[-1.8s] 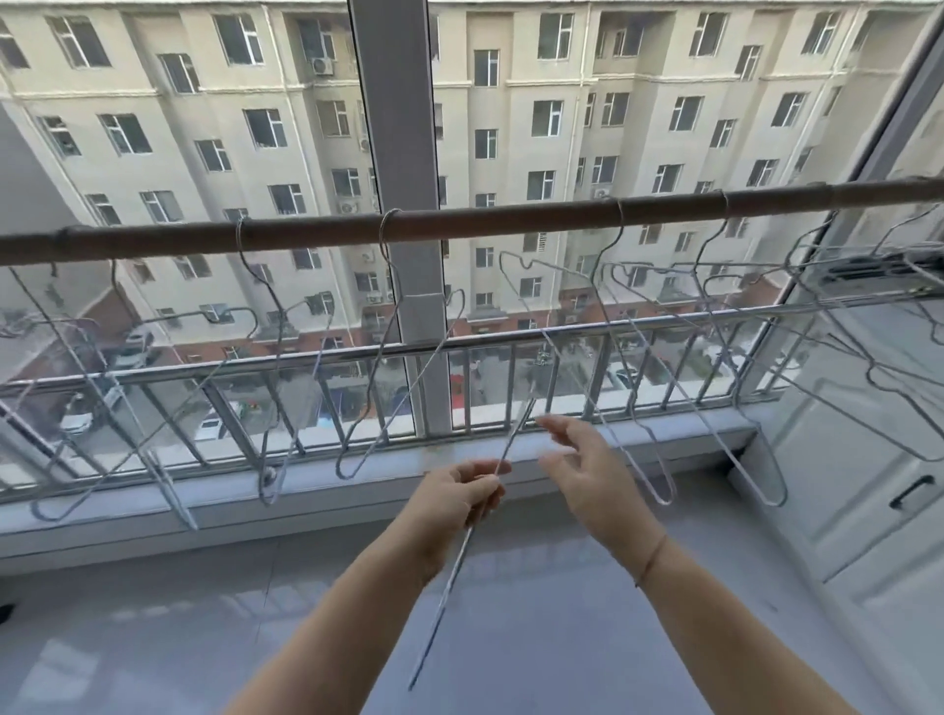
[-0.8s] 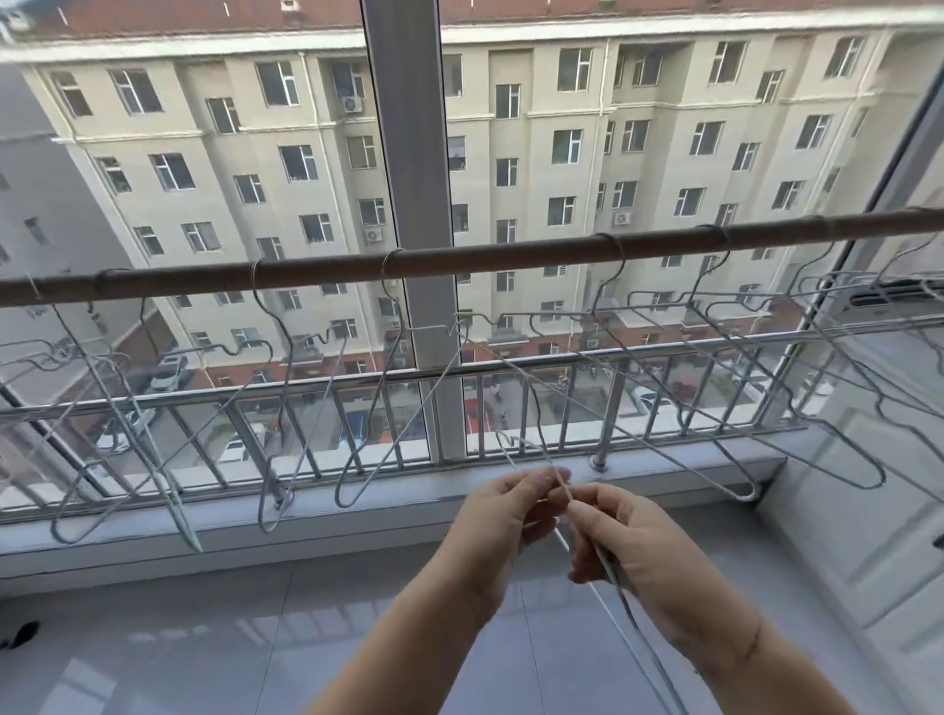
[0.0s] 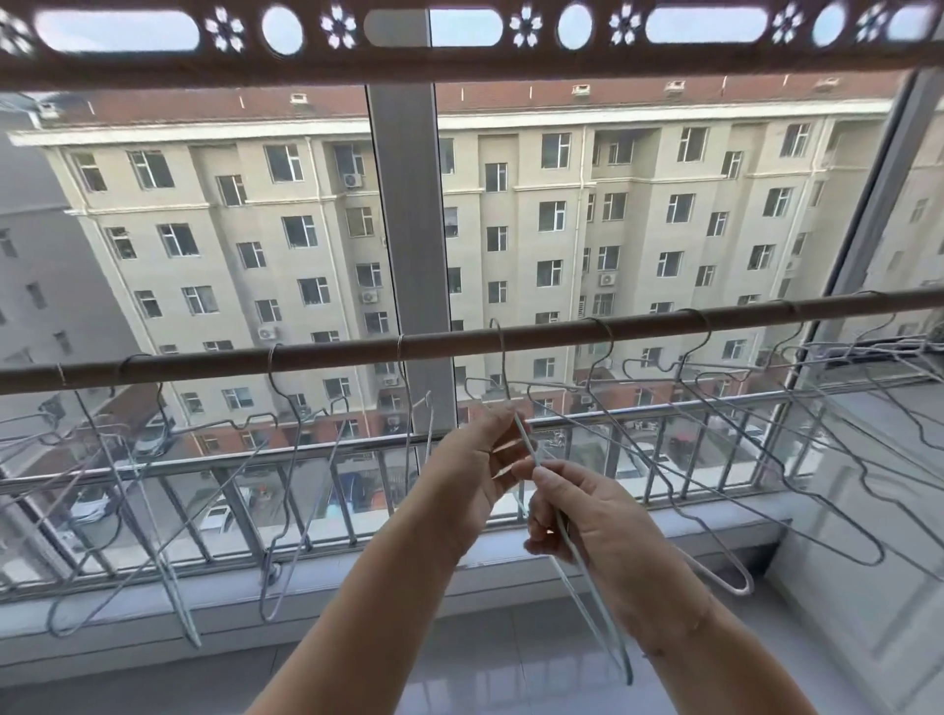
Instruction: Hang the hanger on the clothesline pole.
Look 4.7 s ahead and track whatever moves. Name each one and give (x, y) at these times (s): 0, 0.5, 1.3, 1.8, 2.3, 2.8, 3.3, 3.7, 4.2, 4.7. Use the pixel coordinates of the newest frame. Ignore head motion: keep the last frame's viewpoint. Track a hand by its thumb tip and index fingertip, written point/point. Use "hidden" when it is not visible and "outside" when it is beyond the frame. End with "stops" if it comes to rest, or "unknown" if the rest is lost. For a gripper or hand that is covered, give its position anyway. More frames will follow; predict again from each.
pale green wire hanger: (549, 501) (533, 502) (476, 464) (437, 438) stops
mauve wire hanger: (140, 494) (140, 494) (140, 494) (140, 494) (155, 490) (207, 481) (227, 470) (217, 500) (201, 594) (226, 649)
light blue-green wire hanger: (133, 501) (133, 501) (142, 519) (62, 539) (64, 520) stops
left hand: (515, 406)/(530, 416) (490, 436)/(507, 441) (114, 465)/(133, 444) outside/(11, 448) (82, 460)/(97, 445) (185, 427)/(205, 424) (199, 418)/(199, 426) (205, 443)/(201, 448) (199, 575)/(199, 578) (192, 582)/(202, 584)
right hand: (529, 472)/(508, 472) (529, 492)/(507, 486) (200, 533)/(192, 499) (86, 553)/(77, 528) (95, 502)/(94, 491) (162, 458)/(131, 470) (187, 439)/(165, 446) (178, 485)/(157, 495) (239, 544)/(235, 524) (243, 632)/(221, 635)

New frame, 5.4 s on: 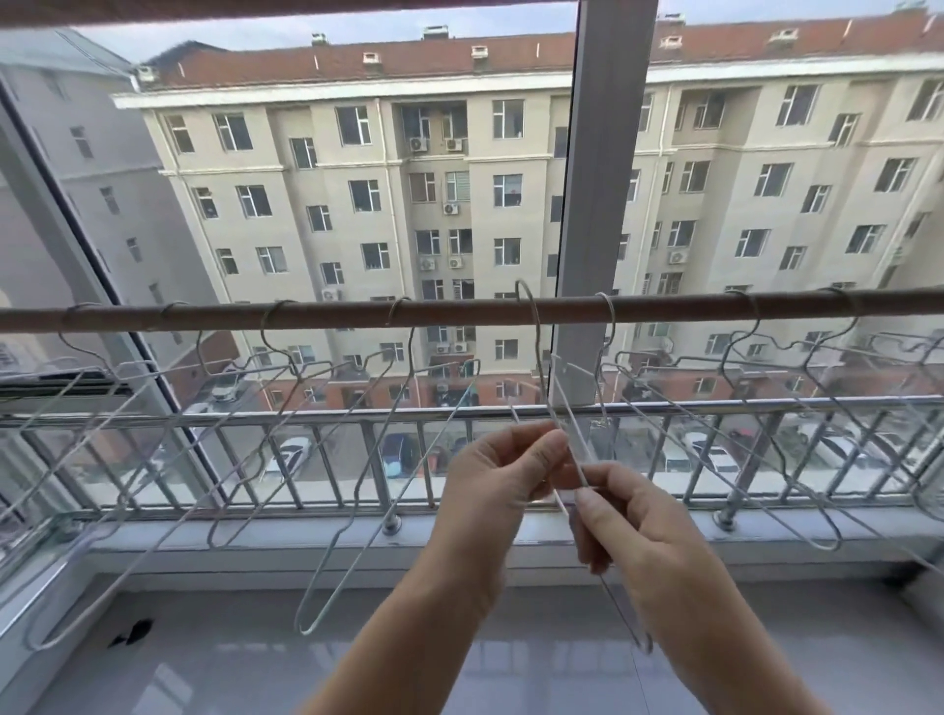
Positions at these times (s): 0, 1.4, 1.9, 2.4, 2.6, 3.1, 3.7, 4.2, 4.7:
mauve wire hanger: (575, 472) (503, 433) stops
light blue-green wire hanger: (391, 457) (408, 488) (405, 463) (446, 507) (439, 561) (395, 595) (449, 614) (449, 541) (428, 505)
left hand: (571, 442)/(570, 435) (389, 436)/(404, 439) (383, 392)/(400, 392) (428, 441)/(435, 438) (422, 489)/(419, 484) (381, 574)/(388, 573) (382, 536)/(377, 539) (415, 442)/(428, 449) (398, 415)/(414, 441)
right hand: (569, 484)/(547, 487) (363, 515)/(348, 495) (373, 465)/(350, 457) (425, 521)/(406, 516) (440, 545)/(424, 534) (420, 545)/(416, 513) (446, 619)/(421, 623) (411, 479)/(386, 479) (387, 446)/(363, 445)

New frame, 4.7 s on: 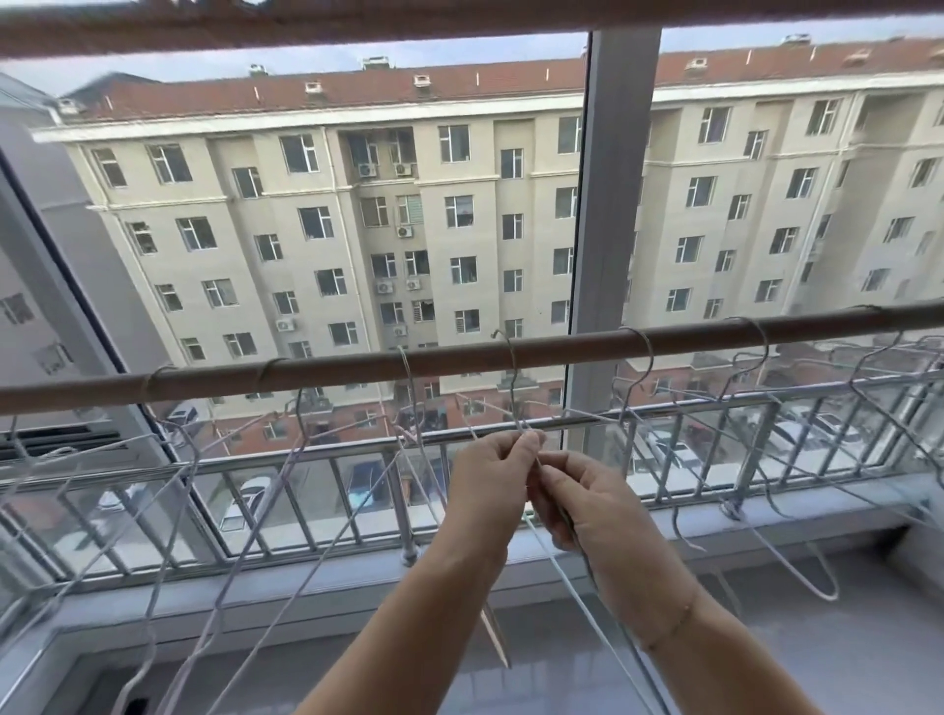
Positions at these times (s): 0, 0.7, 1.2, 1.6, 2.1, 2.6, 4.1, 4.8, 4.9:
light blue-green wire hanger: (558, 523) (555, 527) (538, 515) (487, 516) stops
pink wire hanger: (288, 516) (288, 516) (288, 516) (288, 516) (253, 514) (304, 490) (363, 679) (374, 613) (363, 601)
left hand: (537, 434)/(553, 458) (531, 436)/(556, 448) (530, 437)/(547, 473) (396, 444)/(392, 411) (247, 472)/(268, 467) (276, 434)/(291, 429) (298, 622)/(284, 603) (323, 561)/(326, 532) (314, 545)/(314, 518)
right hand: (536, 466)/(513, 467) (530, 464)/(511, 467) (532, 473)/(512, 473) (500, 502)/(509, 416) (219, 547)/(246, 518) (259, 479)/(229, 494) (347, 672)/(330, 688) (290, 634)/(273, 636) (276, 643)/(267, 646)

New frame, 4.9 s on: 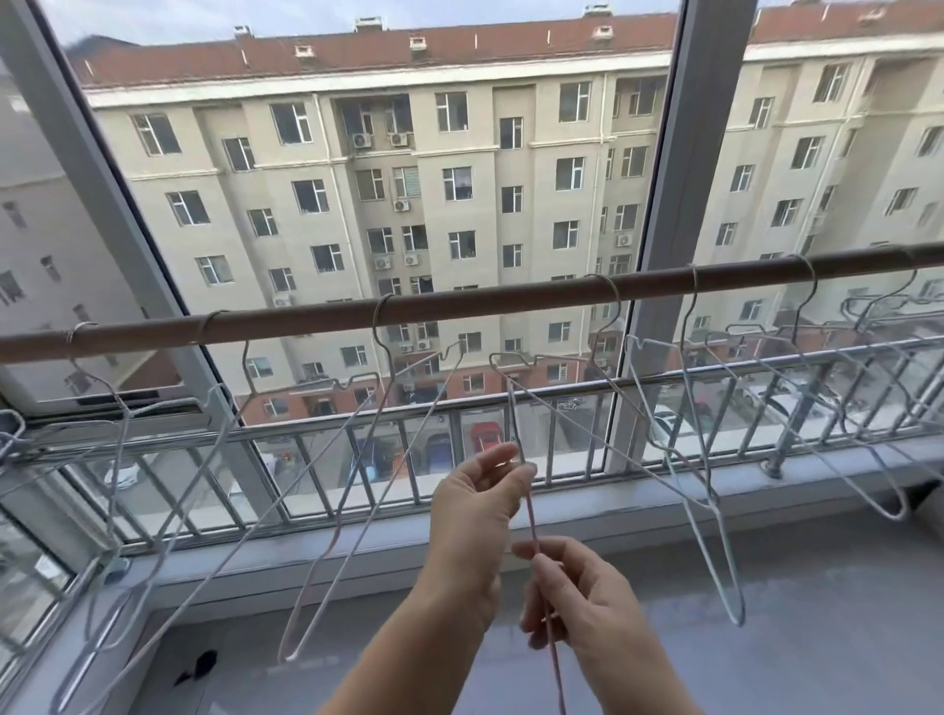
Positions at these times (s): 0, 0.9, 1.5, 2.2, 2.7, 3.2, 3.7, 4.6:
pink wire hanger: (531, 531) (526, 460) (501, 458) stops
pale pink wire hanger: (376, 464) (376, 464) (376, 464) (278, 499) (308, 449) (323, 574) (342, 600) (344, 595)
left hand: (535, 468)/(524, 445) (508, 387)/(515, 372) (479, 411)/(478, 385) (187, 446)/(215, 424) (248, 388)/(263, 388) (296, 478)/(312, 489) (302, 583)/(309, 586) (278, 536)/(310, 534)
right hand: (526, 551)/(510, 555) (523, 438)/(497, 443) (530, 445)/(533, 411) (195, 510)/(210, 483) (232, 418)/(205, 421) (257, 605)/(268, 575) (342, 574)/(342, 538) (317, 591)/(299, 590)

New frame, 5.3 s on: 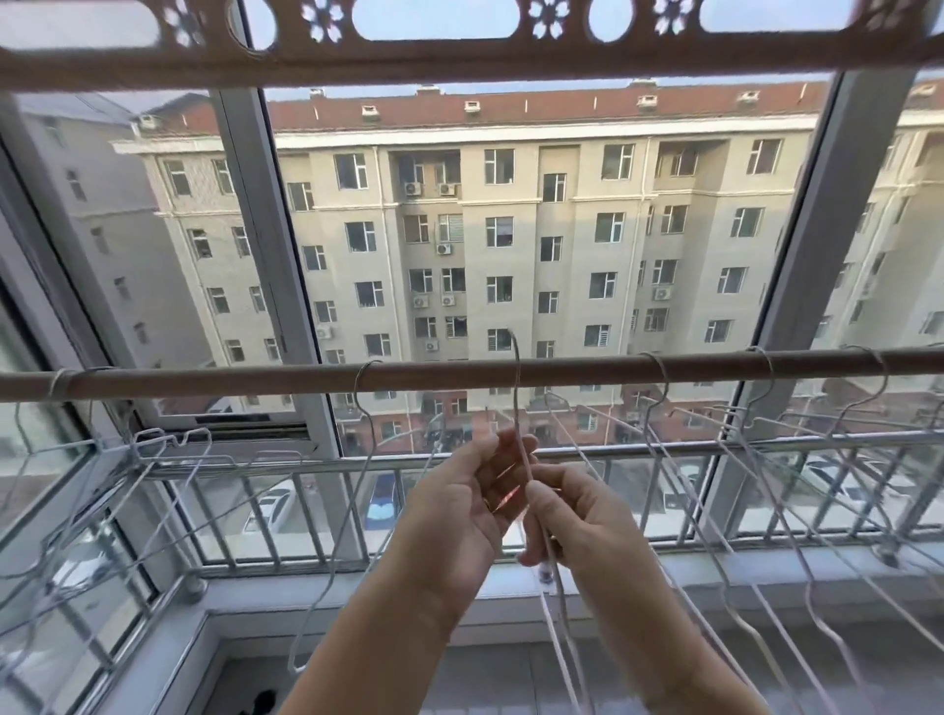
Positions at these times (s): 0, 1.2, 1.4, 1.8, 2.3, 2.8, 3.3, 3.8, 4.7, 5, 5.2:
pale pink wire hanger: (543, 523) hidden hidden (439, 508) stops
grey wire hanger with dark hook: hidden (193, 496) (193, 496) (193, 496) (174, 485) (179, 485) (215, 473) (227, 465) (218, 619) (230, 600) (228, 599)
left hand: (498, 442)/(526, 431) (55, 475)/(72, 430) outside outside (64, 603)/(110, 551) (44, 631)/(97, 557) (74, 587)/(96, 535) (152, 475)/(184, 454) (270, 558)/(264, 551) (259, 574)/(257, 575) (249, 595)/(240, 595)
right hand: (528, 487)/(510, 481) (153, 620)/(163, 551) (73, 547)/(80, 524) (99, 511)/(88, 507) (120, 458)/(117, 458) (149, 455)/(124, 462) (199, 448)/(177, 455) (225, 410)/(202, 413) (248, 573)/(222, 596) (274, 576)/(260, 577) (281, 576)/(282, 551)

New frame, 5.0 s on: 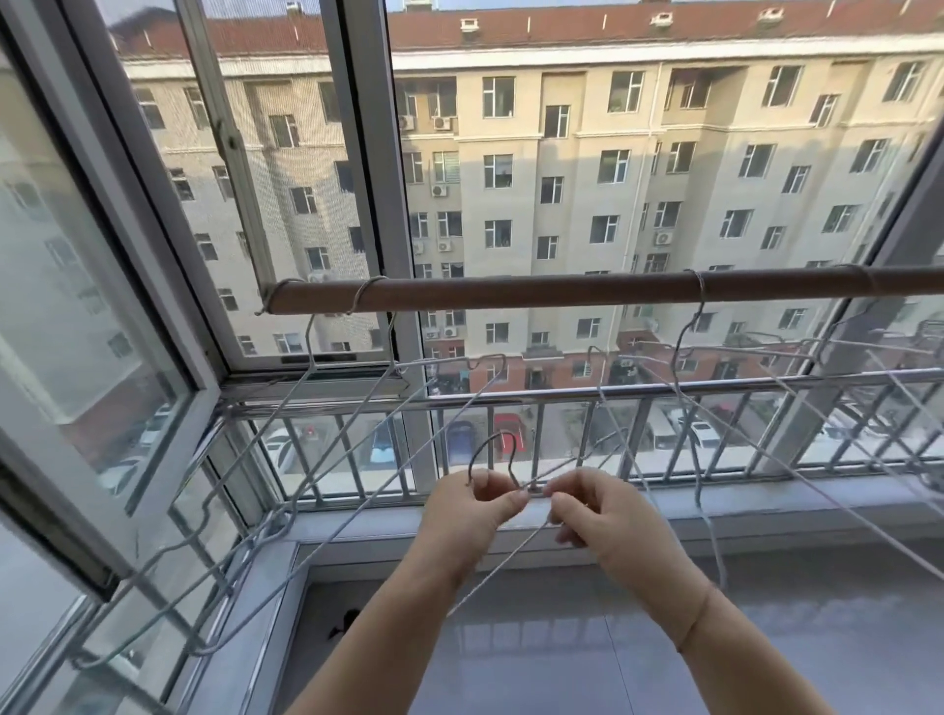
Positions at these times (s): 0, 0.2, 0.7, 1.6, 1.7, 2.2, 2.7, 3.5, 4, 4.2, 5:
grey wire hanger with dark hook: (531, 516) (543, 514) (632, 543) (599, 424) stops
lavender wire hanger: (369, 464) (369, 464) (369, 464) (369, 464) (369, 464) (377, 473) (448, 440) (463, 584) (563, 499) (573, 468) (532, 435)
left hand: (529, 494)/(526, 495) (523, 514)/(525, 512) (565, 454)/(558, 435) (583, 395)/(556, 366) (513, 379)/(488, 345) (384, 405)/(407, 407) (453, 363)/(467, 359) (411, 526)/(432, 522) (570, 454)/(579, 454) (562, 396)/(580, 406) (299, 360)/(304, 338)
right hand: (554, 494)/(543, 495) (572, 494)/(563, 470) (643, 530)/(617, 542) (628, 449)/(623, 418) (630, 425)/(641, 364) (355, 473)/(343, 474) (430, 399)/(425, 424) (476, 578)/(478, 602) (550, 470)/(514, 491) (554, 404)/(528, 437) (499, 485)/(505, 377)

